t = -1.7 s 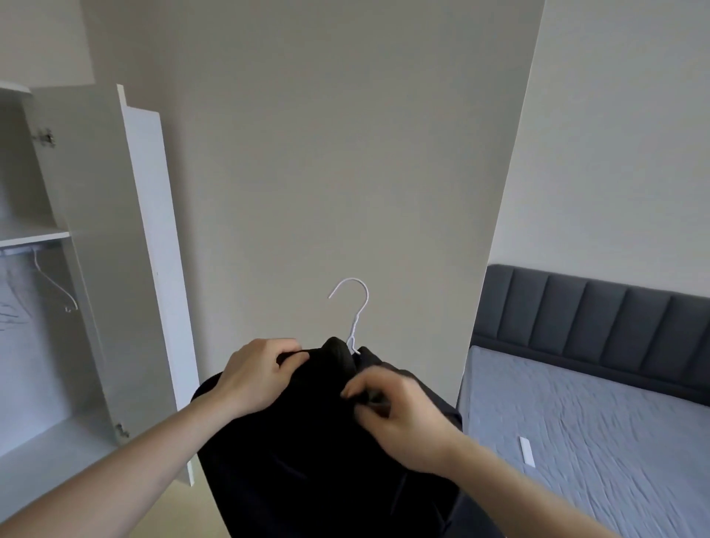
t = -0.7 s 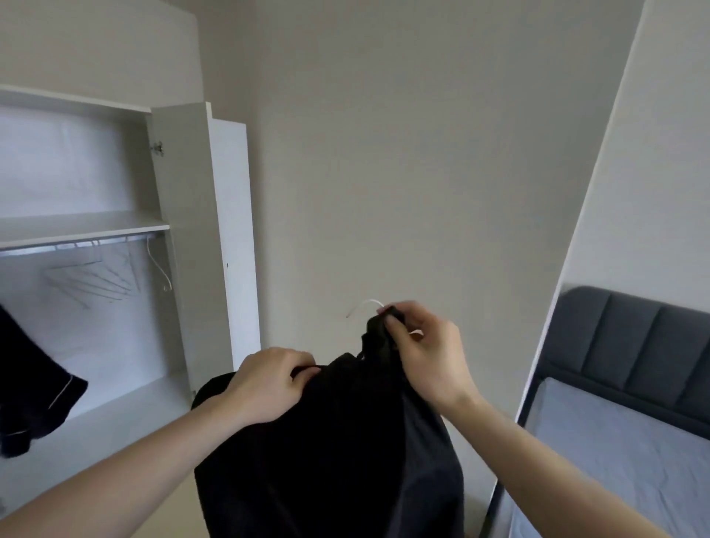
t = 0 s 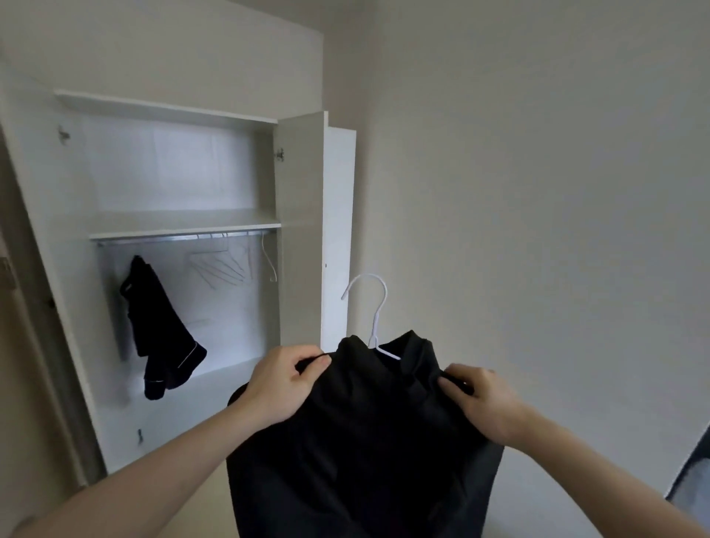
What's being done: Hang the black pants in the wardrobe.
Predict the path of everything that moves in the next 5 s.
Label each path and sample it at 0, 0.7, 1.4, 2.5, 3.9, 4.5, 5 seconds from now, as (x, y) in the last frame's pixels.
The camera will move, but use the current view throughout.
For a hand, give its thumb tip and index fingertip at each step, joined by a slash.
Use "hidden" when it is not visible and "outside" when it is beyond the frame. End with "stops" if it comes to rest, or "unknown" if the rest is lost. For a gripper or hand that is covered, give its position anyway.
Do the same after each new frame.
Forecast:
black pants: (364, 449) (255, 368) (241, 313) (205, 291) (192, 283) (188, 276) (188, 284)
white wire hanger: (374, 344) (266, 301) (252, 266) hidden (161, 247) hidden hidden
left hand: (324, 354)/(316, 370) (239, 310)/(246, 312) (252, 308)/(243, 323) (192, 278)/(196, 285) (170, 267)/(175, 263) (179, 261)/(183, 262) (172, 263)/(175, 266)
right hand: (439, 378)/(449, 396) (275, 315)/(263, 320) (252, 284)/(248, 287) (224, 274)/(221, 273) (214, 269)/(212, 266) (211, 276)/(211, 273) (212, 277)/(213, 273)

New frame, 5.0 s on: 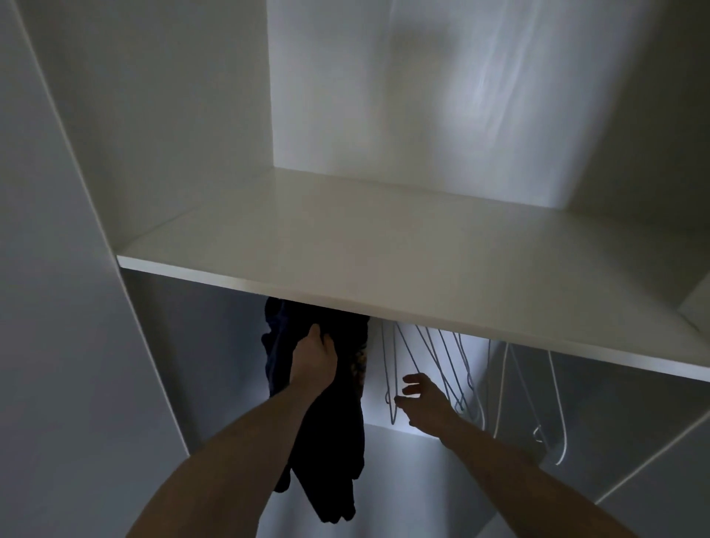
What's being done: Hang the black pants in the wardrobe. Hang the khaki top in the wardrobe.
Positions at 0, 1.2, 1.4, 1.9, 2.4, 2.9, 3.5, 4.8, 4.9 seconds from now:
black pants: (331, 410) (337, 387) (337, 387) (337, 387) (337, 387) (337, 387) hidden hidden hidden
white wire hanger: (390, 366) (391, 364) (409, 369) (404, 362) (393, 426) hidden hidden hidden hidden
left hand: (323, 334)/(325, 346) (320, 372)/(327, 366) (328, 379)/(336, 376) (344, 396)/(351, 393) (321, 430)/(328, 428) outside unknown
right hand: (395, 401)/(402, 384) (390, 383)/(385, 385) (409, 393)/(400, 395) (406, 368)/(389, 374) (409, 536)/(393, 522) unknown

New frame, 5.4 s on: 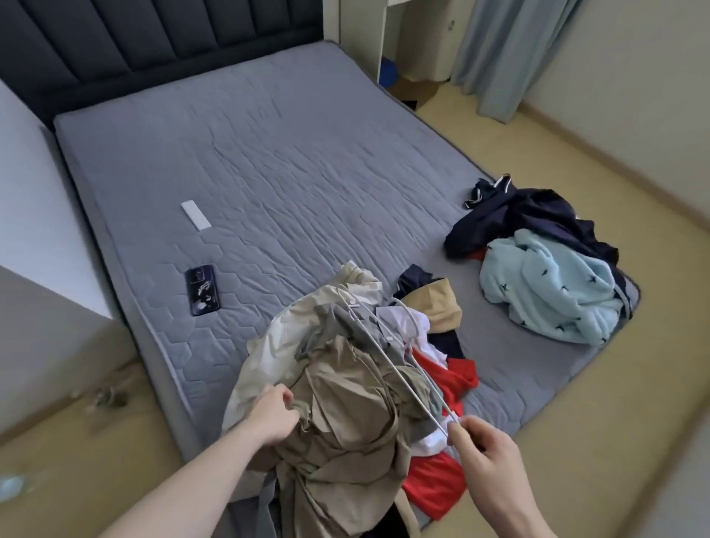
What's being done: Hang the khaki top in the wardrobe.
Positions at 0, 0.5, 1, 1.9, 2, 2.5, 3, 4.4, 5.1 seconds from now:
white wire hanger: (402, 355) (406, 373) (421, 419) hidden hidden hidden hidden hidden hidden
khaki top: (344, 438) (343, 436) (318, 513) hidden hidden hidden hidden hidden hidden
left hand: (296, 411)/(293, 400) (297, 408)/(281, 392) (241, 499)/(253, 492) unknown
right hand: (448, 426)/(460, 456) (442, 437)/(453, 461) outside unknown

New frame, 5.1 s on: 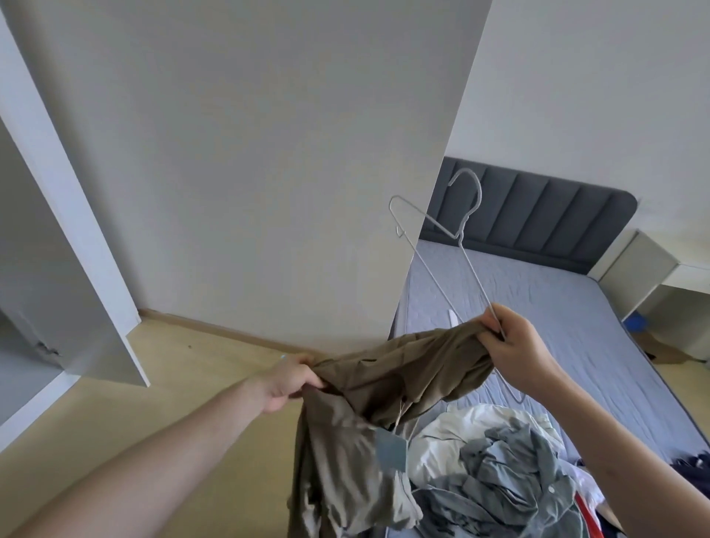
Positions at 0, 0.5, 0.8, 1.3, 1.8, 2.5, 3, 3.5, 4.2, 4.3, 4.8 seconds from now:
white wire hanger: (453, 261) (440, 285) (415, 283) (369, 311) (379, 302) (349, 300) (422, 252) (439, 192) (355, 168) (352, 167) (362, 213)
khaki top: (366, 416) (319, 390) (259, 384) (243, 375) (266, 353) (305, 326) (348, 313) (344, 293) (310, 306) (306, 302) (322, 317)
left hand: (328, 391)/(330, 376) (301, 322)/(309, 325) (276, 292)/(269, 296) (247, 269)/(267, 266) (239, 238)/(259, 238) (351, 192)/(375, 170) (369, 225)/(406, 204) (385, 156)/(367, 168) (296, 149)/(289, 159) (292, 157)/(280, 167) (307, 216)/(289, 228)
right hand: (487, 333)/(501, 335) (485, 364)/(476, 363) (471, 327)/(473, 371) (435, 345)/(442, 382) (444, 340)/(447, 374) (391, 343)/(410, 381) (437, 308)/(447, 360) (476, 345)/(450, 354) (473, 287)/(479, 289) (481, 281)/(486, 283) (496, 214)/(486, 229)

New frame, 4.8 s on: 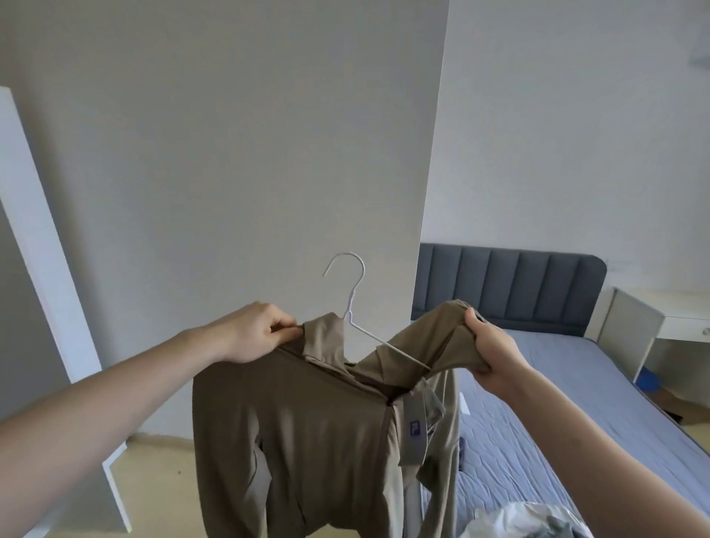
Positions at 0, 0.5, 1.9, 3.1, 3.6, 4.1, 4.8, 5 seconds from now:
white wire hanger: (349, 322) (324, 305) (285, 269) (393, 275) (397, 270) (351, 280) (322, 272) (319, 272)
khaki top: (322, 427) (319, 426) (282, 418) (303, 407) (307, 406) (300, 409) (299, 409) (287, 416)
left hand: (301, 330)/(285, 343) (275, 314)/(254, 335) (225, 284)/(214, 292) (338, 263)/(302, 275) (343, 255)/(307, 265) (294, 277)/(266, 287) (257, 263)/(240, 278) (255, 264)/(239, 280)
right hand: (465, 309)/(460, 322) (509, 318)/(504, 328) (486, 330)/(469, 334) (459, 413)/(452, 412) (352, 473)/(367, 469) (460, 428)/(457, 430) (478, 420)/(465, 414) (482, 421)/(464, 413)

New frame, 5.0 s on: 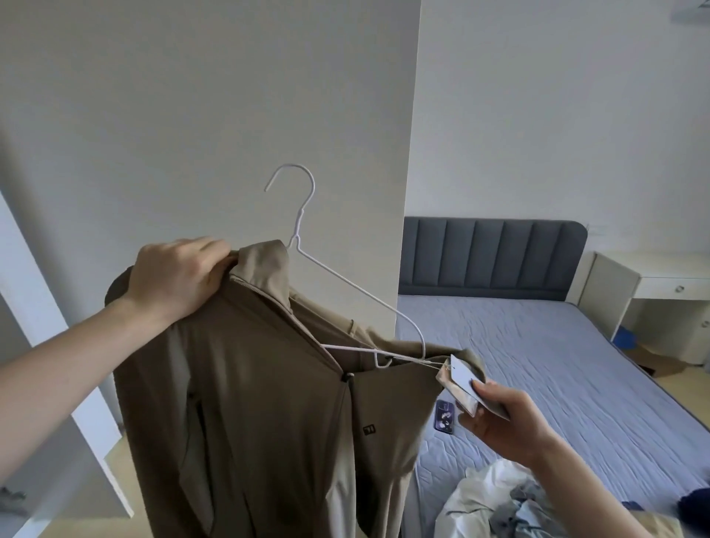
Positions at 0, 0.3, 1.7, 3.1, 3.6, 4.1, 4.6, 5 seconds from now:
white wire hanger: (297, 250) (293, 228) (309, 307) (287, 297) (147, 353) outside outside outside
khaki top: (272, 399) (259, 400) (275, 433) (311, 401) (181, 428) outside outside outside
left hand: (226, 244)/(211, 262) (217, 227)/(201, 248) (234, 307)/(225, 312) (232, 330)/(227, 350) (106, 383)/(113, 394) outside outside outside
right hand: (470, 391)/(452, 384) (456, 387)/(442, 365) (445, 304)/(444, 310) (367, 307)/(357, 320) (187, 356)/(180, 373) outside outside outside

